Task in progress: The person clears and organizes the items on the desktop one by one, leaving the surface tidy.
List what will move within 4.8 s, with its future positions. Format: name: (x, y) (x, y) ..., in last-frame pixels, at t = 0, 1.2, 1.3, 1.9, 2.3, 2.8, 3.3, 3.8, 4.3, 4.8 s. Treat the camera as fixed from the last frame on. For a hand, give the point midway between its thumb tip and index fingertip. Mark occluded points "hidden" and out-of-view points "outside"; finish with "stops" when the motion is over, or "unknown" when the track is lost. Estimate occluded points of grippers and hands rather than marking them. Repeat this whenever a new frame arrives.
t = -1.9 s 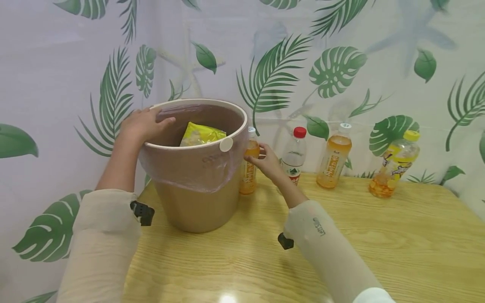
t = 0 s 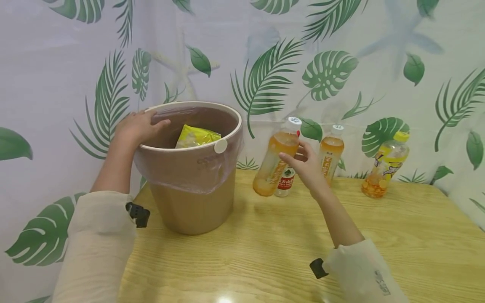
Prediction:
orange-label bottle with white cap: (277, 159) (294, 143) (295, 142) (300, 138) (304, 134) (307, 123) (299, 111) (276, 108) (256, 110) (242, 114)
right hand: (290, 147) (310, 135) (312, 134) (320, 130) (326, 129) (328, 122) (321, 113) (301, 112) (285, 114) (272, 115)

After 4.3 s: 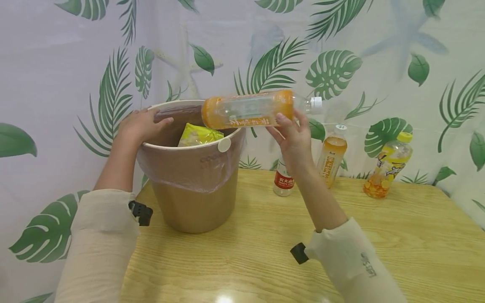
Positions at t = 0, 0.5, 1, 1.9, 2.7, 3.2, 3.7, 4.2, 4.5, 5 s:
orange-label bottle with white cap: (259, 109) (246, 113) (234, 115) hidden hidden hidden hidden hidden hidden hidden
clear water bottle with red cap: (284, 172) (284, 172) (284, 172) (284, 172) (284, 172) (284, 172) (286, 161) stops
right hand: (288, 113) (276, 115) (263, 116) (274, 122) (310, 136) (308, 145) (298, 149) (297, 150) (298, 150) (301, 152)

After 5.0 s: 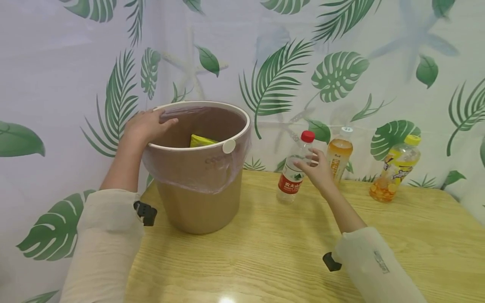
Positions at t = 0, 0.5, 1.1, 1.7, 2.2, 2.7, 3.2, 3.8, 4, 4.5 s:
clear water bottle with red cap: (295, 167) (299, 166) (304, 163) (308, 159) (310, 157) (314, 148) (317, 138) (311, 121) (302, 118) (279, 117)
right hand: (305, 154) (308, 153) (313, 151) (320, 150) (324, 145) (331, 141) (338, 137) (332, 124) (323, 121) (305, 119)

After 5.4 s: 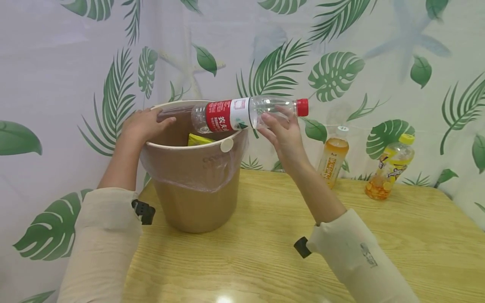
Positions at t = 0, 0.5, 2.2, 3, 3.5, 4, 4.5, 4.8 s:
clear water bottle with red cap: (248, 114) (239, 115) (174, 143) stops
right hand: (276, 114) (266, 113) (302, 126) (343, 136) (342, 142) (338, 143) stops

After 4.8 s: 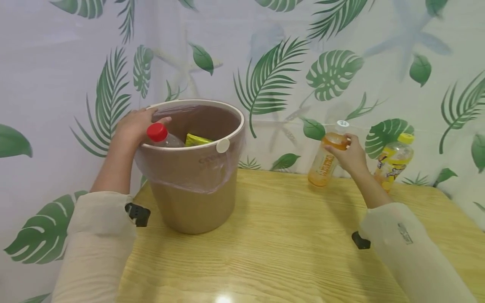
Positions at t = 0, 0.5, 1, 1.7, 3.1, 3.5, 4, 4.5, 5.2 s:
orange-label bottle with white cap: (328, 156) (328, 156) (332, 160) (330, 158) (325, 144) (321, 140) (317, 130) (310, 118) (281, 105)
right hand: (336, 140) (336, 140) (341, 144) (340, 144) (337, 135) (338, 130) (338, 121) (339, 113) (315, 105)

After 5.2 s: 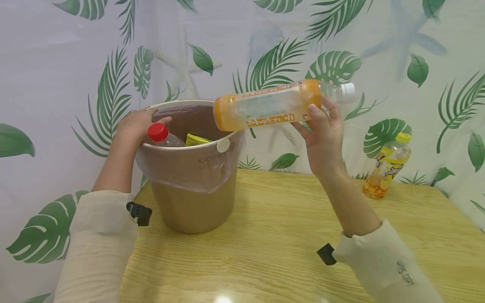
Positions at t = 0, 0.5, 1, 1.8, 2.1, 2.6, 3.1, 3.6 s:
orange-label bottle with white cap: (280, 104) (254, 111) (236, 116) hidden hidden hidden hidden hidden
right hand: (314, 104) (289, 110) (267, 112) (259, 122) (276, 125) (318, 132) (366, 137) (397, 146)

